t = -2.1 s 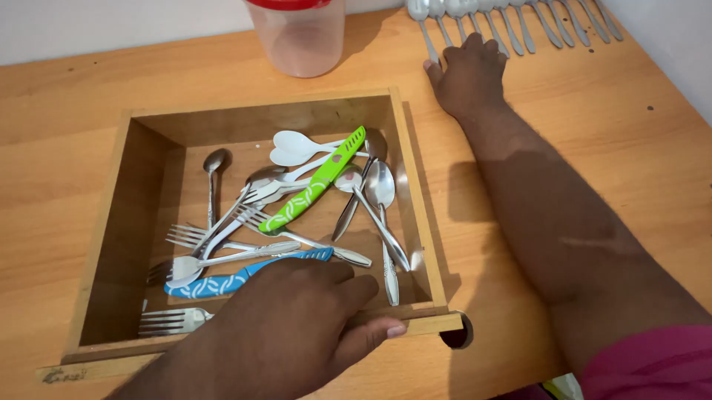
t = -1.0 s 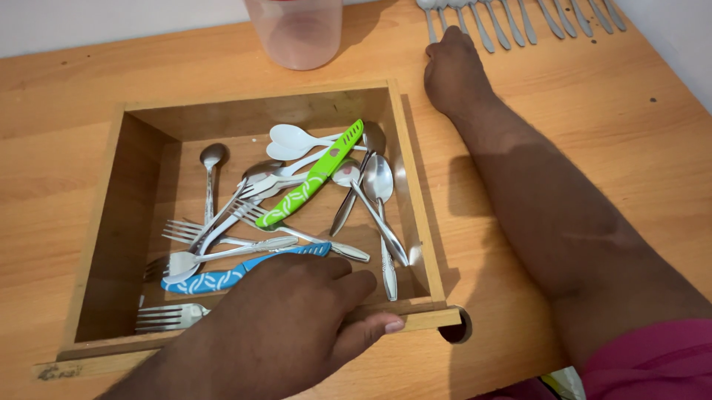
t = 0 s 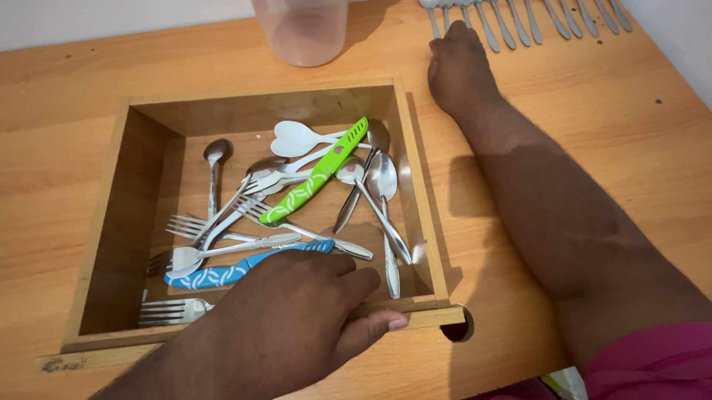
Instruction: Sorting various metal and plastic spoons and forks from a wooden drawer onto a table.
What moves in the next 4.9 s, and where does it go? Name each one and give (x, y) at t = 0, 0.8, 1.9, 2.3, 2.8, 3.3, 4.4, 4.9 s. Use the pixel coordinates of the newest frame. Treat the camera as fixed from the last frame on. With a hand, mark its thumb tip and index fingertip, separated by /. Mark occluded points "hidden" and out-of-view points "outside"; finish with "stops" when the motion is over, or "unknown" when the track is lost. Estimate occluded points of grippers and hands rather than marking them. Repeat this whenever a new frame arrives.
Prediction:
metal spoon: (434, 20) (417, 45) stops
metal spoon: (374, 206) (374, 206) (364, 168) (358, 145) (365, 189) (452, 92) (433, 118) (406, 94)
left hand: (395, 321)/(355, 312) (379, 302)/(339, 304) (314, 176)/(333, 171) (363, 167)/(357, 52) (339, 84)/(335, 116) (344, 278)/(307, 288) (324, 287)/(291, 306) (328, 275)/(294, 294)
right hand: (441, 57)/(434, 53) (421, 110)/(424, 106) (440, 157)/(437, 129) (410, 192)/(399, 171) (412, 225)/(414, 230) (461, 137)/(453, 132) (453, 169)/(455, 154) (433, 123)/(427, 116)

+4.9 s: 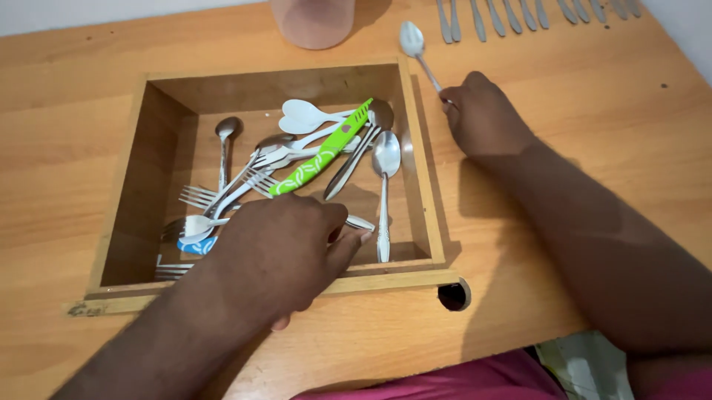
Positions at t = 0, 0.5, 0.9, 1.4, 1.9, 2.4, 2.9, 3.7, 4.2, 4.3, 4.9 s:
metal spoon: (427, 69) (420, 26) (421, 6) (419, 11) (419, 42) stops
blue patterned knife: (198, 246) (198, 246) (198, 246) (198, 246) (198, 246) (198, 246) (270, 238) (255, 215) stops
large metal fork: (184, 270) (184, 270) (184, 270) (184, 270) (184, 270) (186, 275) (189, 280) (209, 226) (220, 228) stops
left hand: (353, 235)/(320, 254) (357, 239)/(328, 252) (364, 236)/(334, 250) (363, 234)/(329, 245) (363, 234)/(330, 247) (313, 223)/(288, 212) (227, 258)/(244, 257) (197, 189)/(220, 200) (279, 145)/(283, 144) (304, 123)/(324, 121) (258, 155)/(279, 124)
right hand: (449, 105)/(442, 99) (439, 60)/(430, 66) (438, 40)/(432, 42) (430, 39)/(432, 37) (431, 58)/(434, 35) (431, 123)/(426, 98) (443, 134)/(434, 111) (457, 132)/(449, 109) (435, 135)/(436, 110) (436, 137)/(434, 111) (438, 136)/(434, 105)

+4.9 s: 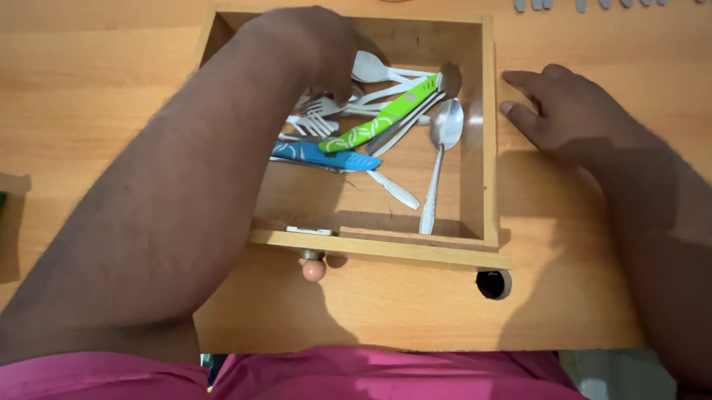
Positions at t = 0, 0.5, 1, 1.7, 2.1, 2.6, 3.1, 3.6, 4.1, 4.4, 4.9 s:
metal spoon: hidden hidden (498, 46) (573, 30) (542, 60) (527, 77) (516, 70) (496, 4) outside outside outside
left hand: (325, 105)/(348, 77) (336, 98)/(332, 94) outside (467, 62)/(459, 4) (423, 212)/(383, 217) (421, 217)/(382, 224) (420, 217)/(381, 227) (422, 217)/(385, 228) (428, 220)/(392, 234) (426, 220)/(383, 237) (428, 220)/(390, 229)
right hand: (513, 109)/(512, 77) (511, 111)/(510, 80) (533, 93)/(505, 84) (559, 69)/(547, 78) (540, 121)/(528, 110) (528, 124)/(527, 105) (537, 128)/(543, 134) (494, 56)/(495, 48) (489, 9)/(498, 10) (498, 2)/(499, 9) (489, 24)/(496, 8)

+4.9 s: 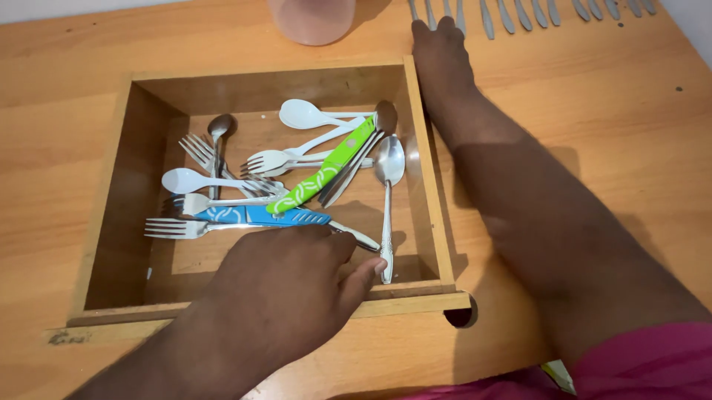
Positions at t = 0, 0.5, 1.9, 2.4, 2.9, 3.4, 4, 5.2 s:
metal spoon: (414, 11) (407, 31) stops
metal spoon: (356, 159) (356, 159) hidden (350, 135) (341, 147) (343, 143) (342, 142) (347, 85)
left hand: (373, 265)/(338, 276) (372, 265)/(337, 279) (337, 167)/(373, 144) (324, 155)/(324, 150) (324, 164)/(315, 158) (315, 158)/(314, 157) (319, 159)/(315, 157) (315, 118)/(313, 131)
right hand: (416, 49)/(420, 33) (409, 65)/(412, 59) (456, 159)/(452, 158) (462, 159)/(456, 152) (458, 158)/(448, 150) (452, 82)/(461, 53) (446, 70)/(459, 37) (449, 83)/(449, 81)

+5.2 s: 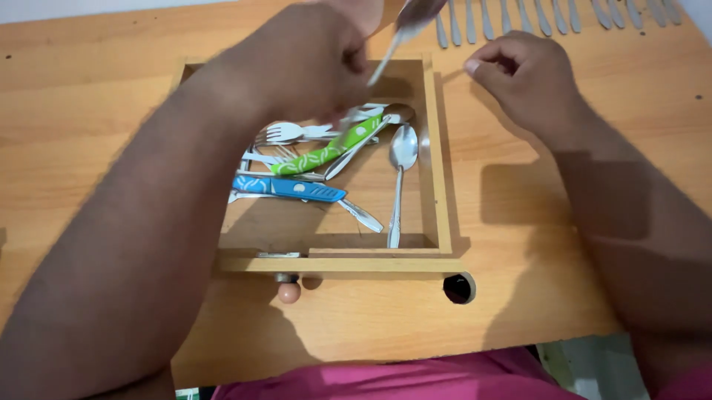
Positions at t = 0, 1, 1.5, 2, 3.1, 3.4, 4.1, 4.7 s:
wooden drawer: (298, 164) (295, 164) (256, 154) (243, 146) (254, 144) (254, 144) (264, 159) (258, 177)
metal spoon: (384, 61) (456, 90) (458, 95) (454, 89) hidden hidden hidden hidden
left hand: (354, 92)/(351, 103) (349, 312)/(328, 264) (302, 277)/(286, 250) (342, 266)/(313, 224) (358, 261)/(341, 225) (356, 261)/(335, 226) (356, 291)/(317, 266) (344, 145)/(389, 133)
right hand: (475, 67)/(475, 66) (477, 133)/(468, 129) (483, 135)/(469, 121) (475, 138)/(461, 126) (432, 33)/(432, 31) (428, 34)/(423, 34) (418, 89)/(415, 70) (440, 126)/(439, 91)

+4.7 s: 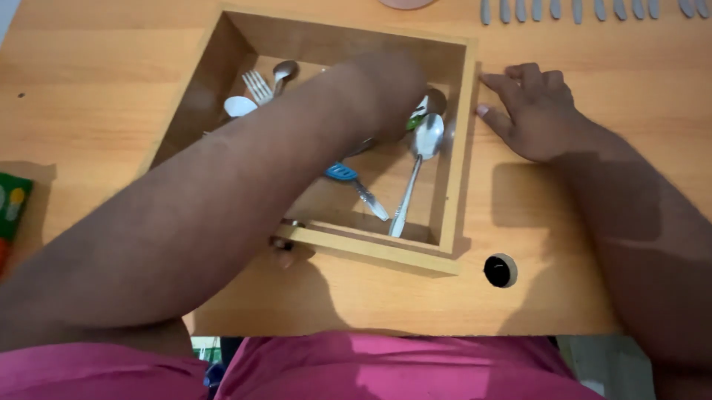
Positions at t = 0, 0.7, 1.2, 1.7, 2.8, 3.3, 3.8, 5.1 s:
wooden drawer: (317, 139) (317, 139) (317, 139) (317, 139) (292, 137) stops
metal spoon: (414, 116) (431, 67) (483, 85) (486, 60) (509, 93) (506, 86) (476, 44) hidden
left hand: (387, 123)/(434, 115) (394, 102)/(398, 90) (455, 123)/(449, 109) (456, 105)/(461, 90) (440, 173)/(435, 156) (440, 172)/(437, 151) (435, 169)/(435, 155) (434, 168)/(432, 155)
right hand: (486, 114)/(489, 77) (508, 98)/(515, 81) (460, 153)/(459, 143) (468, 135)/(471, 122) (517, 138)/(508, 120) (507, 156)/(506, 124) (484, 89)/(482, 96) (474, 32)/outside

